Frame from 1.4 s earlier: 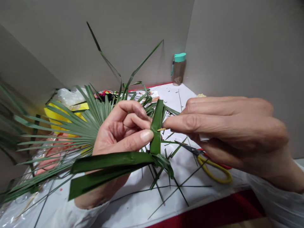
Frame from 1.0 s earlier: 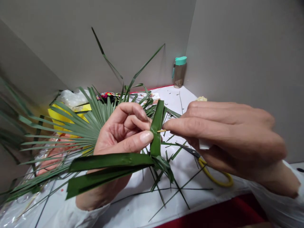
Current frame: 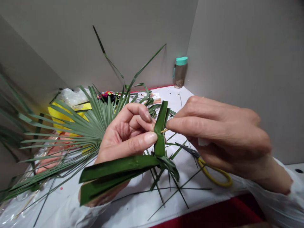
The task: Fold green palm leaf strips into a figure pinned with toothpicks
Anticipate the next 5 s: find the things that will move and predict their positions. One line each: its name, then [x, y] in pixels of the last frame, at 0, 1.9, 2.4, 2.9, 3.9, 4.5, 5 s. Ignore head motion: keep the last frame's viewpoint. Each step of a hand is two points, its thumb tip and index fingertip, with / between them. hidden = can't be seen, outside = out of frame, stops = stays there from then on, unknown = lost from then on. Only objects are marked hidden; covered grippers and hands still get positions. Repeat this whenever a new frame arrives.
folded green palm leaf figure: [156, 160] [157, 161] [157, 167] [158, 162] [158, 165] [162, 161] [162, 162]
small white tissue: [204, 142] [200, 154] [203, 155] [201, 150] hidden [206, 146] hidden
left hand: [166, 135]/[151, 122] [164, 137]/[150, 124] [168, 138]/[151, 127] [165, 136]/[149, 116] [165, 139]/[162, 134] [173, 135]/[167, 110] [168, 134]/[165, 116]
right hand: [187, 122]/[170, 140] [190, 134]/[176, 151] [190, 133]/[175, 151] [182, 132]/[170, 145] [188, 131]/[181, 153] [179, 137]/[173, 143] [196, 132]/[183, 149]

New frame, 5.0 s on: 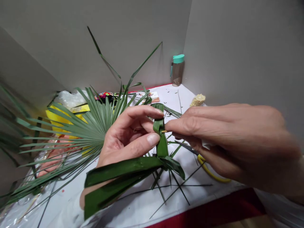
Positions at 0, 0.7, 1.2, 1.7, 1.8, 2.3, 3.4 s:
folded green palm leaf figure: [159, 161] [154, 162] [154, 162] [153, 158] [154, 158] [157, 154] [155, 153]
left hand: [164, 133]/[160, 115] [156, 129]/[156, 122] [157, 130]/[154, 111] [157, 127]/[151, 113] [157, 127]/[153, 112] [161, 129]/[161, 125] [157, 129]/[159, 128]
right hand: [192, 130]/[180, 147] [184, 126]/[166, 136] [207, 134]/[192, 160] [201, 145]/[199, 167] [203, 148]/[197, 161] [197, 141]/[189, 156] [198, 143]/[184, 164]

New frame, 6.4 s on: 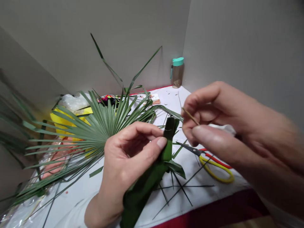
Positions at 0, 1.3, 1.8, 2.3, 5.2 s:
folded green palm leaf figure: [161, 166] [163, 157] [164, 159] [163, 159] [140, 152]
wooden toothpick: [191, 117] [166, 135] hidden hidden hidden
small white tissue: [223, 130] hidden [195, 157] [188, 161] [183, 178]
left hand: [164, 138]/[164, 137] [156, 135]/[166, 133] [161, 146]/[164, 140] [146, 147]/[168, 151] [134, 138]/[128, 124]
right hand: [190, 120]/[181, 124] [192, 147]/[178, 161] [186, 150]/[173, 162] [180, 153]/[171, 168] [178, 169]/[162, 136]

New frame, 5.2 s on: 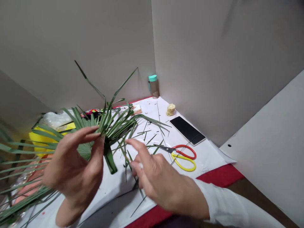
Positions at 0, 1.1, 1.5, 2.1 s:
folded green palm leaf figure: [105, 149] [113, 160] stops
pale yellow foam chunk: [171, 110] [171, 110] [168, 109] [154, 110]
left hand: [103, 141]/[94, 130] [116, 149]/[115, 150] [116, 149]/[112, 149] [117, 149]/[114, 151]
right hand: [137, 160]/[127, 138] [160, 99]/[162, 96] [166, 109]/[168, 105] [153, 108]/[151, 100]

